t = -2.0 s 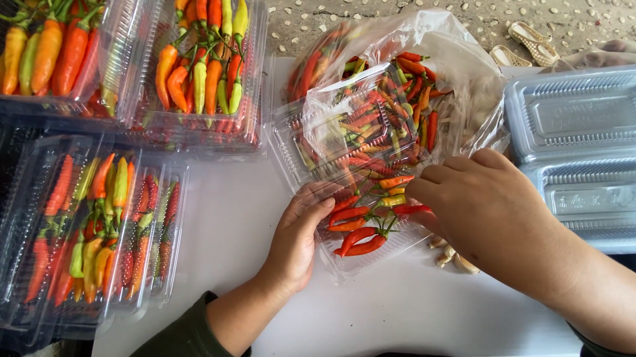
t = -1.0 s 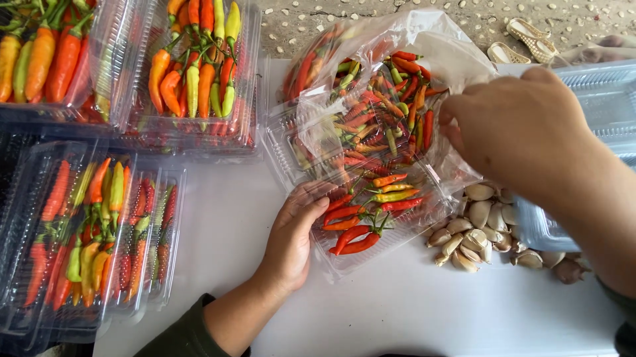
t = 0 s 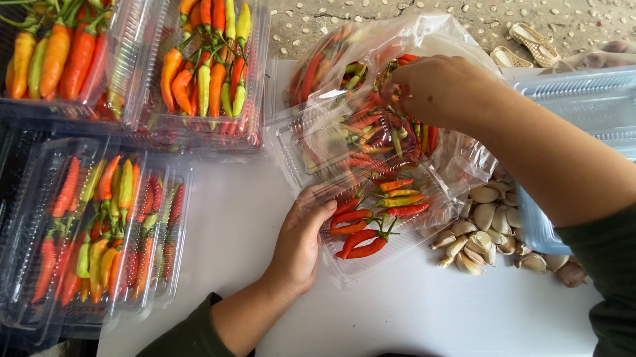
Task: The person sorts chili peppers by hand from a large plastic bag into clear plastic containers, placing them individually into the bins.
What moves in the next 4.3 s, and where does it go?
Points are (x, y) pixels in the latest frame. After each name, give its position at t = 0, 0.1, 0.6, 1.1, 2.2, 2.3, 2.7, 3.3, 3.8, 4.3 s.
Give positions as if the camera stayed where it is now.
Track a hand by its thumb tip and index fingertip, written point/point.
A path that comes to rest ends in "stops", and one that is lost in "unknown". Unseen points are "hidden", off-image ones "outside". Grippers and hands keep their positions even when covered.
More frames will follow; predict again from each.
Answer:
clear plastic clamshell container: (360, 186) (359, 183) (359, 182) (355, 184) (359, 187) (353, 192) (339, 196) (340, 196) (344, 192) (339, 198)
tapered red chili pepper: hidden hidden (410, 90) (439, 210) (389, 242) stops
curved yellow chili pepper: hidden hidden hidden hidden hidden hidden hidden (403, 158) (335, 222) (319, 234)
left hand: (332, 202)/(339, 187) (331, 203)/(338, 185) (332, 204)/(337, 189) (331, 201)/(341, 190) (330, 205)/(338, 192) (322, 214)/(333, 205) (307, 217)/(317, 210) (311, 217)/(320, 208) (315, 214)/(329, 207) (305, 215)/(320, 209)
right hand: (408, 102)/(384, 97) (392, 109)/(382, 91) (418, 88)/(425, 72) (424, 218)/(438, 205) (499, 189)/(461, 170) (512, 169)/(475, 144) (435, 151)/(417, 131) (423, 158)/(421, 161) (344, 221)/(343, 219) (437, 131)/(426, 130)

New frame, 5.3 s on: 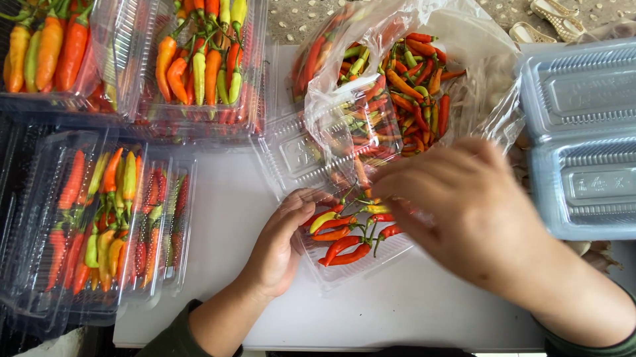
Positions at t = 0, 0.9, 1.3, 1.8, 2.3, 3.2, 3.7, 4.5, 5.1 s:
clear plastic clamshell container: (344, 188) (342, 188) (335, 184) (333, 184) (331, 184) (326, 186) (327, 187) (331, 188) (323, 184)
left hand: (312, 205)/(327, 197) (312, 207)/(328, 198) (298, 206)/(314, 199) (296, 210)/(313, 202) (295, 211)/(310, 200) (296, 207)/(310, 200) (298, 209)/(314, 199) (298, 210)/(314, 199) (290, 212)/(304, 202)
right hand: (382, 198)/(378, 192) (354, 225)/(359, 217) (422, 134)/(410, 118) (397, 125)/(378, 105) (387, 138)/(380, 127) (338, 249)/(306, 232) (345, 253)/(342, 240) (401, 137)/(388, 115) (371, 130)/(377, 127)

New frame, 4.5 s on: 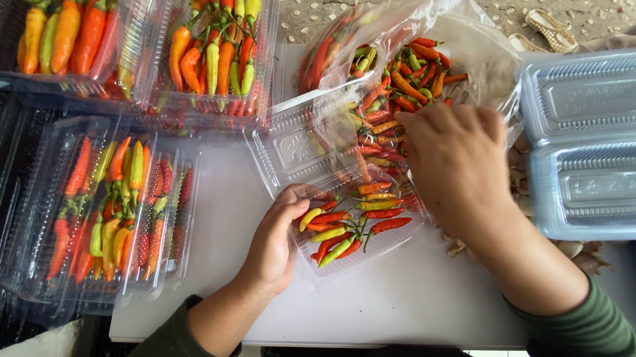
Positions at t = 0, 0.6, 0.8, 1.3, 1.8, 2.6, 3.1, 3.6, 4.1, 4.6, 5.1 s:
plump pale green chili pepper: hidden hidden hidden (425, 148) (372, 188) (381, 185) stops
long green-orange chili pepper: hidden hidden hidden hidden hidden hidden (393, 107) (394, 193) (377, 209) (379, 208) (384, 205)
right hand: (410, 136)/(397, 114) (379, 129)/(383, 126) (383, 137)/(390, 141) (440, 125)/(457, 128) (360, 193)/(362, 181) (420, 121)/(399, 83) (414, 102)/(414, 99) (396, 189)/(390, 176) (385, 202)/(377, 195) (375, 222)/(374, 210) (399, 96)/(409, 88)

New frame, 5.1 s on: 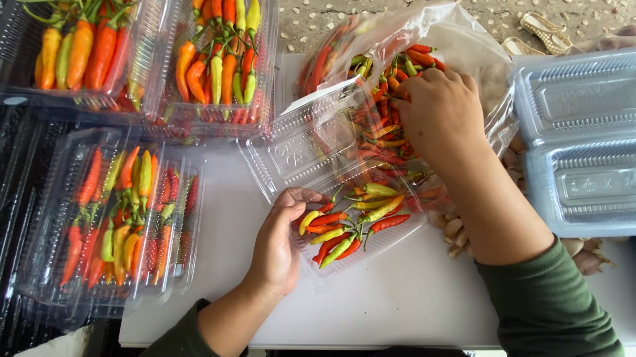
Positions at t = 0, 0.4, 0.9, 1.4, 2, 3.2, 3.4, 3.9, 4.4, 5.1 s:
small green chili pepper: hidden hidden (425, 196) (414, 205) (398, 216) stops
left hand: (302, 208)/(314, 200) (302, 206)/(314, 197) (302, 208)/(315, 200) (302, 208)/(316, 201) (301, 207)/(314, 200) (300, 207)/(313, 200) (300, 207)/(315, 201) (301, 207)/(314, 201) (302, 208)/(316, 199) (278, 189)/(314, 198)
right hand: (397, 103)/(406, 96) (418, 92)/(424, 91) (441, 195)/(449, 194) (413, 220)/(397, 220) (457, 147)/(433, 117) (454, 157)/(431, 131) (443, 136)/(429, 135) (446, 137)/(429, 129) (396, 147)/(403, 137) (333, 203)/(312, 204)

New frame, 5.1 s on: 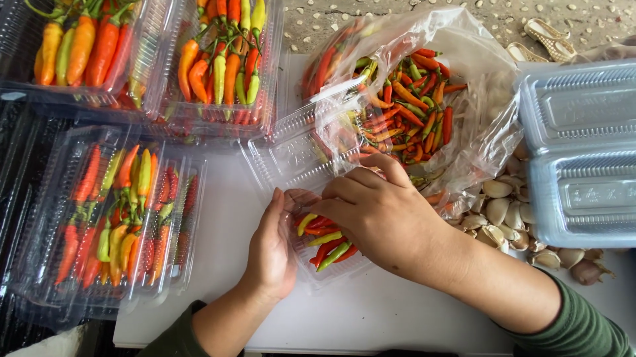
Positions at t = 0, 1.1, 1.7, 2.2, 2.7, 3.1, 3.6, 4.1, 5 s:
clear plastic clamshell container: (333, 186) (336, 188) (339, 189) (340, 195) (339, 195) (340, 197) (364, 237) (376, 254) (303, 257)
left hand: (278, 191)/(314, 200) (306, 212)/(318, 190) (304, 212)/(325, 192) (307, 213)/(328, 193) (305, 210)/(326, 191) (305, 211)/(327, 191) (314, 253)/(341, 233) (280, 237)/(340, 203) (222, 280)/(246, 218)
right hand: (334, 207)/(312, 207) (422, 150)/(398, 145) (445, 153)/(426, 138) (407, 196)/(403, 189) (392, 190)/(384, 185) (398, 184)/(378, 192) (444, 183)/(429, 132) (444, 218)/(435, 213) (388, 217)/(373, 147)

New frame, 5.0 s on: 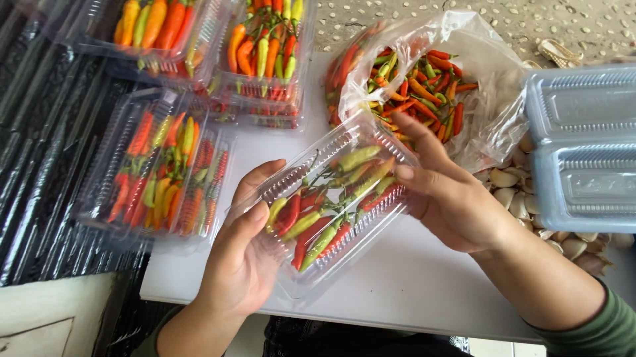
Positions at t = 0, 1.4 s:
clear plastic clamshell container: (328, 203) (264, 188)
left hand: (264, 206)/(281, 168) (293, 206)/(298, 188)
right hand: (403, 171)/(392, 120) (328, 214)/(344, 153)

